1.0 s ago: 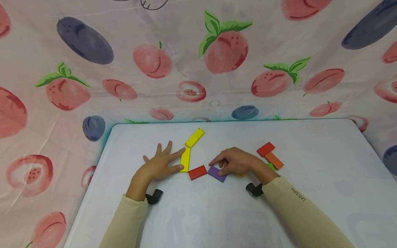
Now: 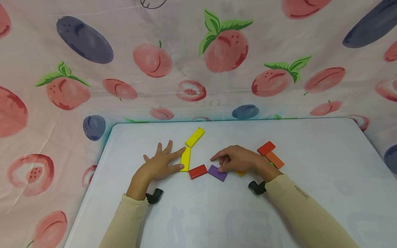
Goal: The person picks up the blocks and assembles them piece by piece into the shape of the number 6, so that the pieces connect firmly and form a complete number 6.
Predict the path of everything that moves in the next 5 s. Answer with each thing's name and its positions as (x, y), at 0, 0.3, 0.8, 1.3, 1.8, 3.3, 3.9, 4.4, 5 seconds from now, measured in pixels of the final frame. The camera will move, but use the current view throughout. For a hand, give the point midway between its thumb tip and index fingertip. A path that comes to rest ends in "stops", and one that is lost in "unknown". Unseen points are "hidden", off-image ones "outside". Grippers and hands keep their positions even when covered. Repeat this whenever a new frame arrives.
golden yellow block: (242, 172) (242, 172) (242, 172) (242, 172) (244, 169) (244, 171) (243, 173) (241, 176) (241, 185)
right hand: (216, 166) (219, 161) (232, 160) (240, 167) (242, 170) (241, 172) (237, 171) (237, 174) (238, 181)

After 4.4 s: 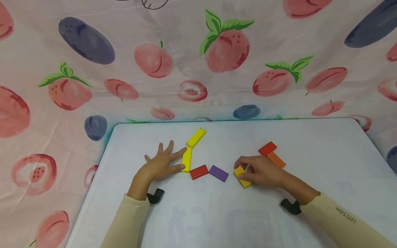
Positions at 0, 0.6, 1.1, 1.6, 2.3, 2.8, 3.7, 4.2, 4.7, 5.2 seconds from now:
golden yellow block: (243, 176) (242, 186) (239, 189) (234, 192) (229, 192) stops
right hand: (238, 174) (239, 181) (237, 183) (234, 186) stops

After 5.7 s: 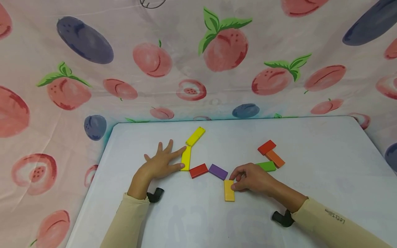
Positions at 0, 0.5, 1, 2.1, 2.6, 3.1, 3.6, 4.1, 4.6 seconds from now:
right hand: (231, 184) (231, 184) (231, 183) (259, 164) (262, 165) (262, 165) (262, 169) stops

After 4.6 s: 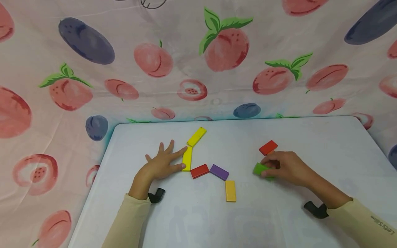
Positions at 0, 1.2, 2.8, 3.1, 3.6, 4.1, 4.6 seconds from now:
green block: (264, 172) (249, 177) (228, 189) (223, 194) (217, 199) (215, 198) (213, 200)
right hand: (262, 171) (247, 175) (230, 187) (227, 191) (222, 197) (221, 199) (219, 200)

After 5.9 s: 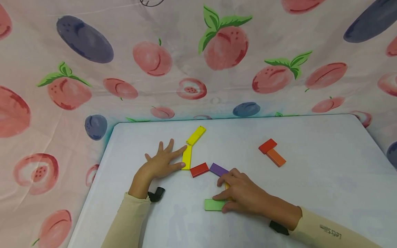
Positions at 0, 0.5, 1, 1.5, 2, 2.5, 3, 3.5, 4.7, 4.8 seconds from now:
right hand: (217, 205) (218, 205) (219, 205) (221, 205) (221, 205) (222, 205) (222, 205) (230, 191) (274, 156) (274, 156)

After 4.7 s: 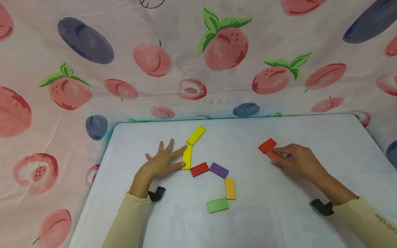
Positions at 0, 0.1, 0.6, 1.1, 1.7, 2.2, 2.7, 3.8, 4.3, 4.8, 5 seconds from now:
orange block: (275, 157) (275, 157) (275, 158) (275, 160) (271, 166) (263, 170) (254, 174) (235, 178) (227, 182) (219, 184) (215, 185)
right hand: (273, 156) (274, 156) (274, 157) (272, 159) (269, 162) (260, 166) (251, 170) (232, 175) (225, 178) (217, 180) (213, 182)

